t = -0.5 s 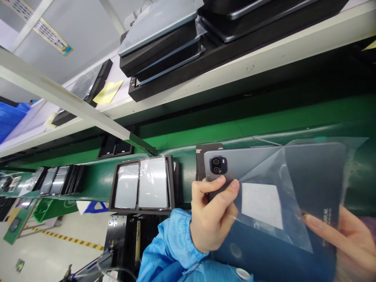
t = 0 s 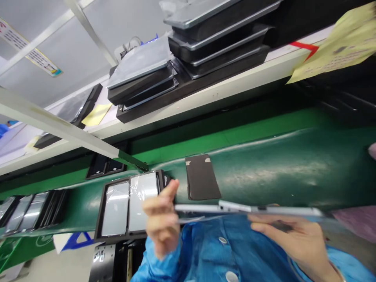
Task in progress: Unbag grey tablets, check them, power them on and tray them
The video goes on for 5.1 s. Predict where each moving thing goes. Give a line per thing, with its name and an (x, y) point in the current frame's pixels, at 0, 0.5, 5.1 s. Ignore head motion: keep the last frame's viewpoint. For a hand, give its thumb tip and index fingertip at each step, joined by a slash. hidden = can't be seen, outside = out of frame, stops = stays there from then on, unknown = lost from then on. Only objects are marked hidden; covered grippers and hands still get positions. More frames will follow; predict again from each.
grey tablet: (247, 210) (252, 248) (274, 222)
left hand: (235, 236)/(233, 210) (203, 251)/(218, 255) (196, 211)/(204, 205)
right hand: (246, 218)/(248, 216) (268, 239)/(243, 228) (266, 197)/(254, 209)

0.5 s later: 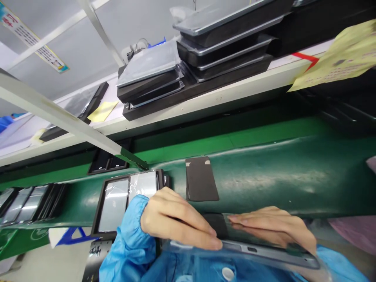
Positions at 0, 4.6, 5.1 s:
grey tablet: (247, 243) (269, 221) (223, 197)
left hand: (201, 243)/(215, 247) (195, 207)/(203, 202) (195, 187)/(181, 164)
right hand: (263, 234)/(239, 224) (262, 198)/(251, 210) (261, 199)/(269, 186)

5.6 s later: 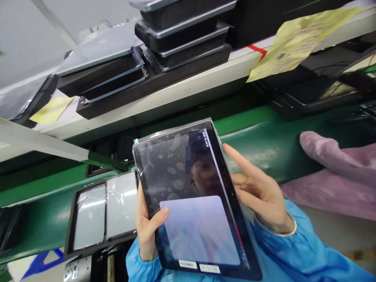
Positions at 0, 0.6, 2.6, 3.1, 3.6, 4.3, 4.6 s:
grey tablet: (193, 200) (196, 204) (227, 166) (227, 166) (227, 166) (227, 166) hidden
black foam two-slot tray: (110, 155) (110, 155) (110, 155) (121, 145) (125, 139) (180, 155) (196, 158)
grey tablet: hidden hidden (114, 151) (117, 150) (119, 146) (163, 153) (178, 159)
grey tablet: hidden hidden (140, 145) (142, 142) (144, 137) (196, 152) (213, 154)
left hand: (164, 201)/(143, 172) (168, 202)/(150, 174) (214, 176)/(216, 175) (157, 156)/(153, 153) (156, 151)/(153, 148) (210, 180)/(211, 176) (229, 178)/(232, 174)
right hand: (232, 185)/(227, 146) (234, 180)/(227, 140) (203, 181)/(199, 179) unknown

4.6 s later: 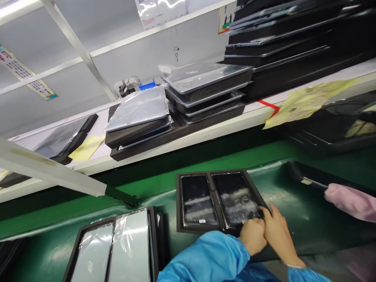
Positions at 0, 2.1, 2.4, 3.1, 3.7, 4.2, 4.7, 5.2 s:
black foam two-slot tray: (217, 202) (228, 207) stops
grey tablet: (197, 201) (213, 257) (212, 257) hidden hidden (261, 259) outside outside
grey tablet: (236, 197) hidden hidden (262, 273) (264, 273) (273, 278) outside outside
left hand: (261, 232)/(264, 226) (205, 257)/(208, 241) (207, 262)/(211, 247) outside/(194, 223) outside/(202, 227) (220, 279)/(210, 239) outside/(190, 275) outside

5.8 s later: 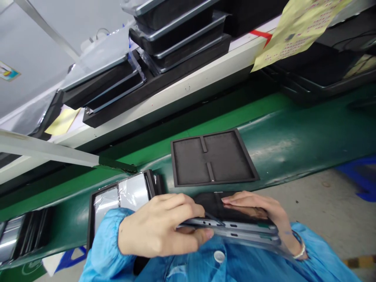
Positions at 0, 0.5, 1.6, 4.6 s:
grey tablet: (229, 211) (231, 209) (238, 219) (197, 203)
grey tablet: (235, 234) (237, 227) (244, 242) (202, 227)
left hand: (208, 238)/(205, 231) (210, 256)/(213, 223) (209, 248)/(212, 235) (188, 217)/(192, 209)
right hand: (248, 218)/(231, 207) (256, 220)/(236, 203) (255, 225)/(237, 212) (212, 203)/(199, 198)

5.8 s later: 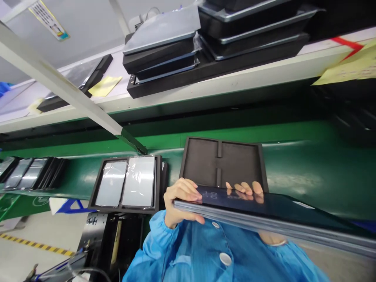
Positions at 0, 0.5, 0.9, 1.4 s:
grey tablet: (270, 208) (244, 199) (243, 185) (224, 199)
grey tablet: (270, 229) (280, 247) (285, 199) (292, 204)

